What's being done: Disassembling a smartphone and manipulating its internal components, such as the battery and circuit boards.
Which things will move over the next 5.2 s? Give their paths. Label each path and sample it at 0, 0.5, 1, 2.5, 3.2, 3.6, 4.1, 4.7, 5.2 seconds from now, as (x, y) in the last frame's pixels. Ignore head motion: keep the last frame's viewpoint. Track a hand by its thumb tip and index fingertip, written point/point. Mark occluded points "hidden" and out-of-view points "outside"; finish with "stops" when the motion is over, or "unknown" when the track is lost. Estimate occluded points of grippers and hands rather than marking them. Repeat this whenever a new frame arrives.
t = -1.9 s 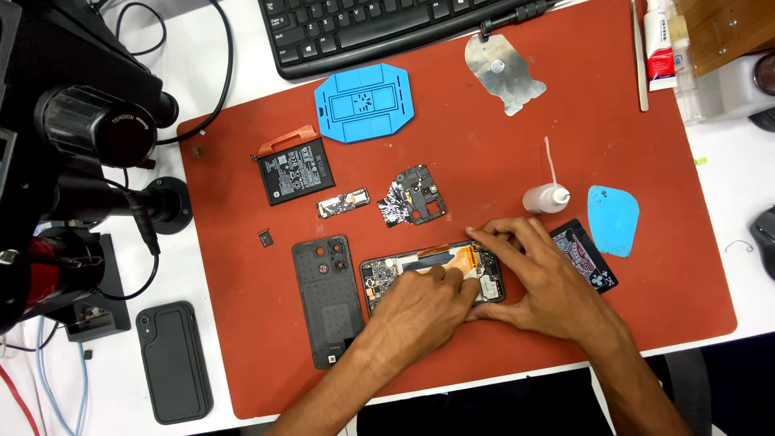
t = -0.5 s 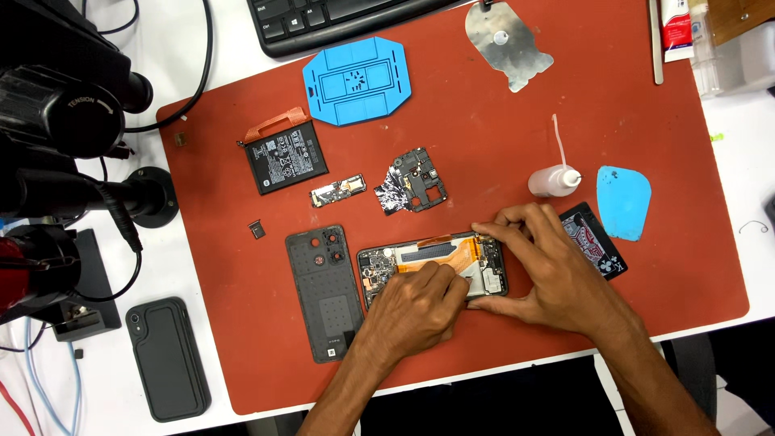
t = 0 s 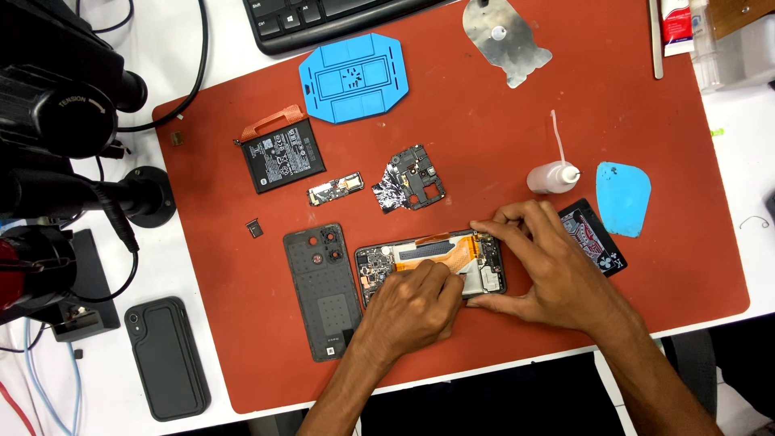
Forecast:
left hand: (448, 279)/(441, 298) (447, 277)/(440, 292) (441, 276)/(434, 296) (472, 302)/(447, 283) (434, 279)/(434, 285) (435, 280)/(437, 288) (444, 286)/(445, 278) (435, 287)/(440, 279) (428, 281)/(431, 273)
right hand: (469, 305)/(473, 222) (470, 307)/(474, 222) (471, 305)/(473, 222) (470, 308)/(477, 223) (466, 307)/(477, 222) (468, 306)/(475, 225) (443, 301)/(447, 223) stops

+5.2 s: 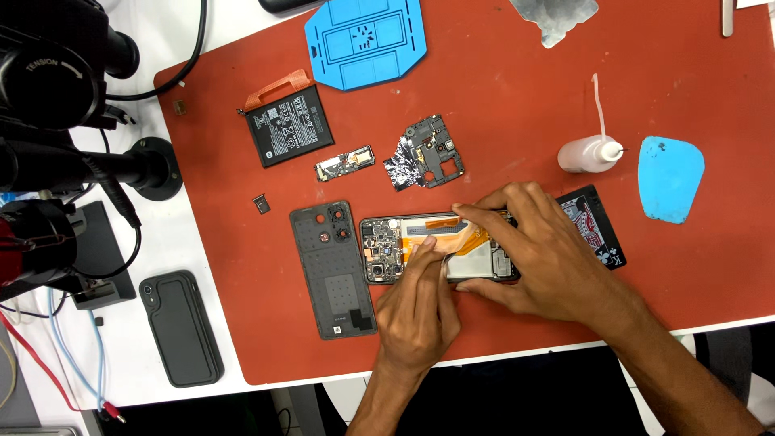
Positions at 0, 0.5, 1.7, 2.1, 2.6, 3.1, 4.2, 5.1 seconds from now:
left hand: (439, 267)/(443, 258) (437, 267)/(439, 258) (424, 264)/(426, 257) (433, 265)/(433, 261) (456, 255)/(425, 272) (458, 241)/(456, 239) (438, 236)/(438, 245) (429, 237)/(433, 255)

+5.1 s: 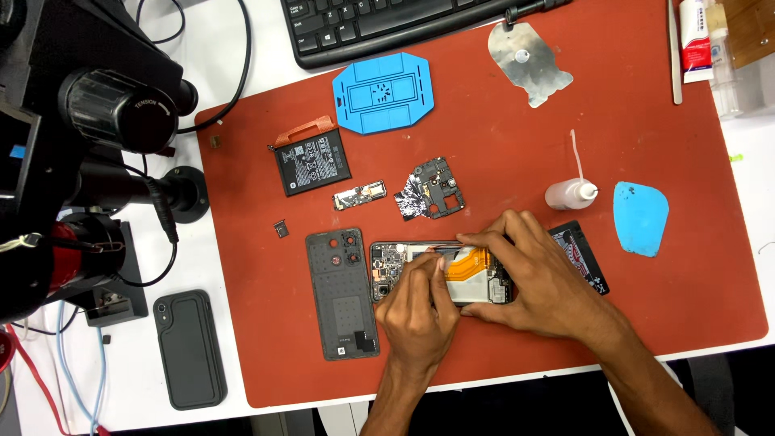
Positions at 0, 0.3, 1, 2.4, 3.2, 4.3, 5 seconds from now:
left hand: (436, 260)/(438, 276) (433, 260)/(437, 275) (469, 272)/(452, 265) (451, 258)/(447, 255) (438, 255)/(439, 254) (466, 280)/(424, 256) (426, 285)/(422, 283)
right hand: (462, 313)/(458, 236) (462, 312)/(458, 237) (464, 301)/(458, 237) (464, 307)/(461, 238) (462, 309)/(461, 235) (462, 310)/(460, 237) (440, 312)/(459, 231)

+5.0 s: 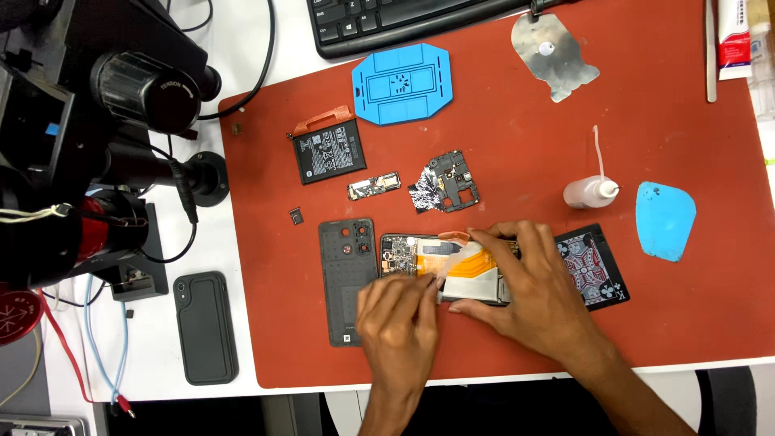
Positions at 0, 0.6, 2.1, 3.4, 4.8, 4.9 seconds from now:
left hand: (435, 277)/(431, 275) (439, 287)/(430, 295) (430, 264)/(420, 262) (465, 271)/(475, 260) (434, 252)/(436, 262) (432, 251)/(434, 262)
right hand: (449, 306)/(471, 226) (477, 310)/(477, 233) (486, 315)/(477, 236) (484, 306)/(479, 238) (481, 314)/(481, 233) (481, 313)/(481, 233)

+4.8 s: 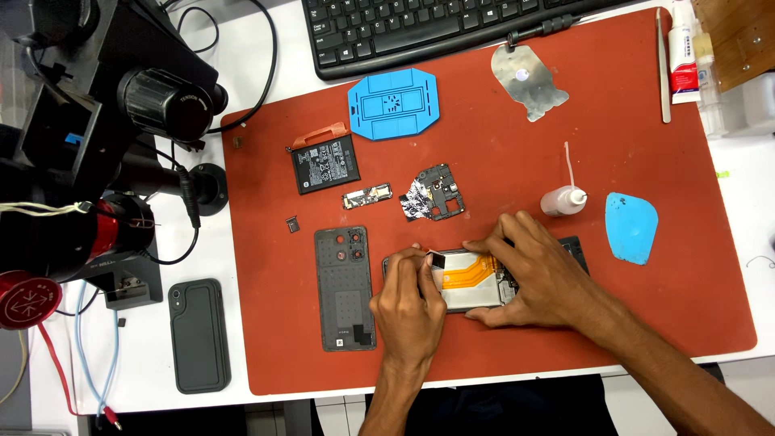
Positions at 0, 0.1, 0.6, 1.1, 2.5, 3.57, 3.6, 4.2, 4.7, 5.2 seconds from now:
translucent battery adhesive film with orange tab: (435, 268) (434, 269) (428, 269) (425, 269) (411, 275) (403, 279) (403, 279) (400, 281) (373, 280) (338, 260)
left hand: (423, 256)/(425, 267) (421, 256)/(423, 266) (412, 256)/(416, 267) (408, 253)/(411, 260) (389, 255)/(394, 250) (380, 260)/(390, 268) (380, 260)/(390, 268) (377, 262)/(384, 273) (359, 263)/(361, 276) (323, 268)/(323, 265)

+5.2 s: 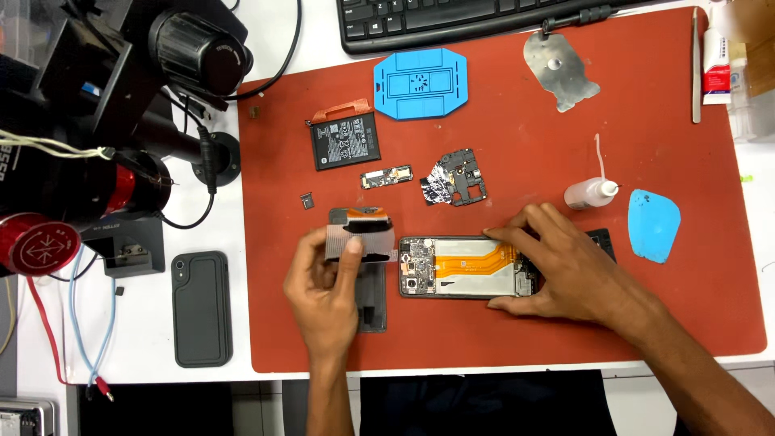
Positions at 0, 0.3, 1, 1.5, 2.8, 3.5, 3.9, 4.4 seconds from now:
translucent battery adhesive film with orange tab: (362, 235) (334, 224) (432, 259) (442, 243) (310, 159) (290, 147) stops
left hand: (349, 242)/(347, 239) (336, 212)/(326, 201) (443, 255)/(432, 229) (444, 250)/(435, 221) (285, 247)/(294, 248) (289, 249)/(298, 247) (429, 306)/(392, 234) (440, 297)/(434, 243)
right hand: (489, 307)/(485, 228) (497, 302)/(481, 229) (459, 256)/(457, 233) (463, 222)/(465, 195) (284, 126)/(285, 130) (301, 114)/(295, 70) (451, 194)/(444, 189) (516, 280)/(516, 230)

